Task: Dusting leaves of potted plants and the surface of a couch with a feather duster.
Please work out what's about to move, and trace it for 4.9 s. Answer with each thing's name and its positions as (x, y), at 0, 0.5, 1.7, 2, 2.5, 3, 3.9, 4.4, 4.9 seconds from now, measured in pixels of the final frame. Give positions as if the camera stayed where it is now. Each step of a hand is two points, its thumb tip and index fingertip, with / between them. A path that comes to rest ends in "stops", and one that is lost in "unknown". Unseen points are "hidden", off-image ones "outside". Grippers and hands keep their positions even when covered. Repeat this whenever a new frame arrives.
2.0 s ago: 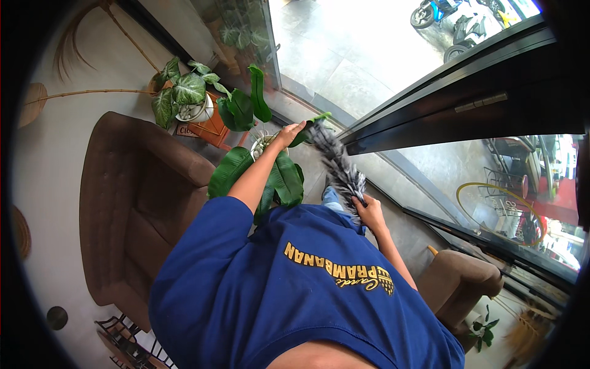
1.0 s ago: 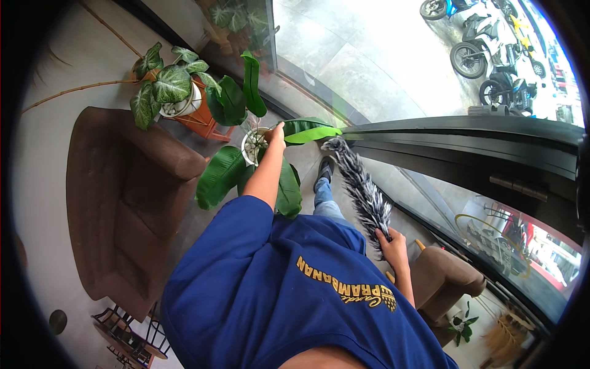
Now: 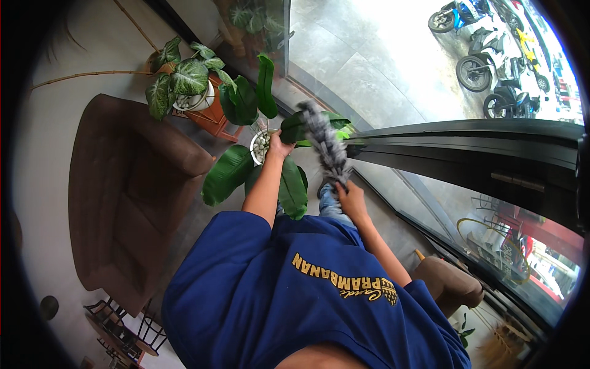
black and grey feather duster: (325, 146) (318, 154) (335, 160) (356, 171) (356, 176) (303, 144) (297, 120) (297, 89) (299, 116)
left hand: (280, 128)/(288, 125) (275, 131)/(293, 126) (301, 126)/(321, 129) (313, 133)/(336, 141) (315, 156)/(327, 162) (266, 126)/(272, 130) (281, 120)/(286, 122) (279, 124)/(281, 125) (280, 125)/(280, 126)
right hand: (337, 184)/(342, 188) (338, 191)/(344, 193) (351, 204)/(354, 205) (357, 216)/(359, 218) (364, 223)/(366, 222) (336, 176)/(340, 172) (325, 133)/(326, 125) (328, 124)/(328, 116) (330, 131)/(329, 122)

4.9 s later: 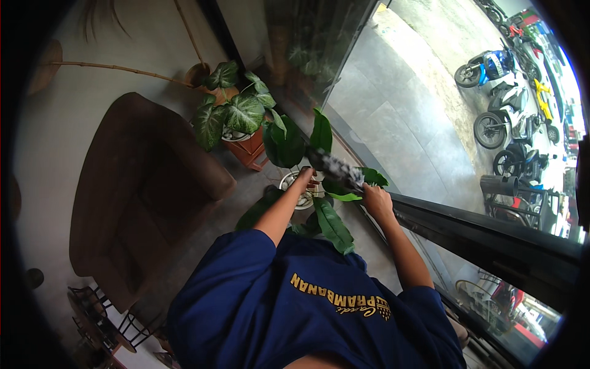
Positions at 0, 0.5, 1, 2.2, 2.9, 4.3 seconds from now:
black and grey feather duster: (339, 172) (356, 179) (364, 188) (331, 179) (332, 191) (311, 160)
left hand: (315, 172)/(314, 173) (311, 154)/(309, 149) (310, 122)/(309, 123) (309, 145)/(302, 156) (313, 147)/(306, 157) (291, 150)/(301, 153)
right hand: (366, 192)/(366, 183) (376, 218)/(377, 208) (373, 226)/(375, 219) (336, 207)/(335, 211) (336, 205)/(333, 212) (325, 185)/(326, 171)

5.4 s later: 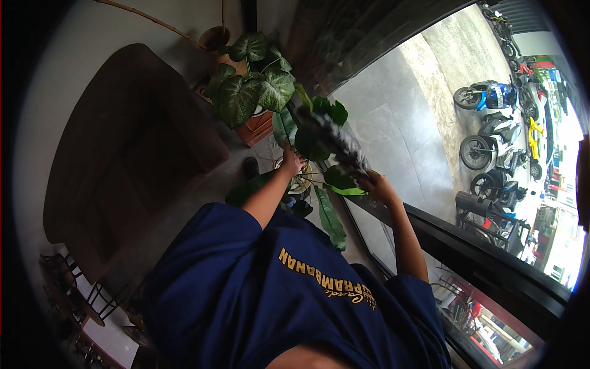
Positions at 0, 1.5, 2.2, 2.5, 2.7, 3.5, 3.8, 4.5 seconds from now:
black and grey feather duster: (337, 146) (343, 192) (342, 169) (359, 160) (343, 173) (340, 186) (340, 185) (345, 172)
left hand: (285, 139)/(300, 144) (300, 124)/(300, 129) (308, 130)/(300, 133) (309, 141)/(296, 137) (295, 141)/(292, 131) (284, 131)/(284, 129) (284, 129)/(285, 126) (293, 123)/(295, 126)
right hand: (362, 181)/(362, 174) (361, 224)/(360, 218) (362, 212)/(363, 206) (361, 210)/(364, 202) (349, 222)/(351, 215) (342, 232)/(342, 233) (342, 234)/(343, 234) (340, 221)/(340, 217)

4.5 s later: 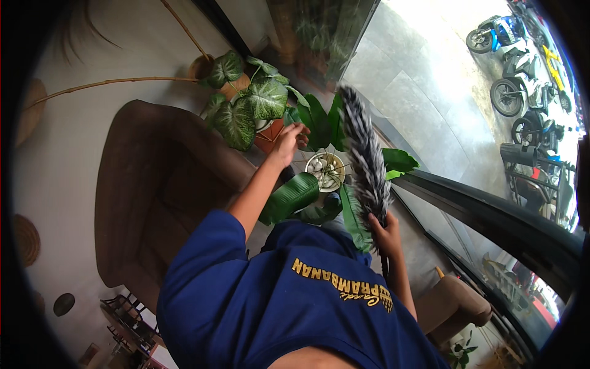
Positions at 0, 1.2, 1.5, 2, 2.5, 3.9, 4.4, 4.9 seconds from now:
black and grey feather duster: (366, 161) (444, 97) (440, 91) (444, 99) (452, 102) (333, 88) (350, 92) (354, 200)
left hand: (300, 125)/(303, 127) (372, 168)/(369, 151) (369, 169)/(367, 153) (360, 174)/(360, 162) (335, 165)/(337, 159) (275, 160)/(281, 157) (295, 144)/(295, 143) (299, 127)/(292, 126)
right hand: (371, 216)/(371, 211) (378, 183)/(380, 155) (376, 180)/(379, 148) (385, 180)/(382, 166) (396, 178)/(394, 168) (320, 159)/(323, 142) (344, 165)/(345, 157) (352, 254)/(354, 245)

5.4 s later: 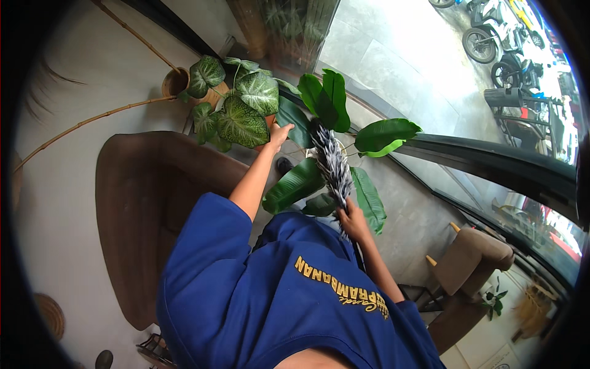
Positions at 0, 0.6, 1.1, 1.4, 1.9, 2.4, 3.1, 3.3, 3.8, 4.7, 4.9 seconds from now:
black and grey feather duster: (333, 166) (317, 176) (322, 202) (309, 213) (290, 209) (304, 212) (295, 220) (334, 237) (330, 236) (337, 245) (361, 246)
left hand: (292, 123)/(292, 124) (300, 142)/(296, 131) (304, 137)/(300, 135) (290, 124)/(287, 134) (287, 132)/(285, 135) (284, 140)/(272, 146) (269, 133)/(266, 143) (283, 163)/(279, 164) (297, 193)/(291, 179) (269, 169)/(270, 168) (289, 199)/(291, 198)
right hand: (338, 210)/(340, 201) (328, 220)/(328, 208) (325, 243)/(328, 231) (315, 261)/(316, 250) (295, 249)/(296, 237) (299, 242)/(305, 229) (302, 266)/(310, 251) (325, 278)/(335, 267) (335, 269)/(338, 257) (347, 282)/(349, 270) (356, 280)/(362, 269)

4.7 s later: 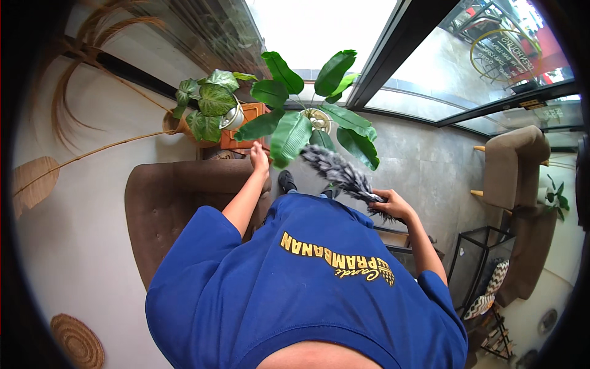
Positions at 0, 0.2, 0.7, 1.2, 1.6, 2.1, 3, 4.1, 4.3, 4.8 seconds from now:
black and grey feather duster: (341, 173) (371, 172) (360, 184) (366, 162) (373, 151) (378, 146) (384, 135) (373, 103) (368, 100) (364, 118)
left hand: (259, 143)/(262, 146) (293, 171)/(297, 172) (334, 171)/(331, 171) (317, 154)/(316, 157) (320, 148)/(320, 158) (347, 137)/(336, 147) (321, 150)/(319, 155) (337, 126)/(341, 135) (330, 132)/(335, 140) (319, 142)/(325, 148)
right hand: (371, 206)/(369, 196) (386, 209)/(387, 196) (383, 207)/(379, 198) (385, 185)/(381, 176) (402, 172)/(396, 162) (407, 155)/(397, 148) (406, 138)/(395, 131) (401, 97)/(388, 92) (397, 98)/(384, 94) (401, 104)/(388, 102)

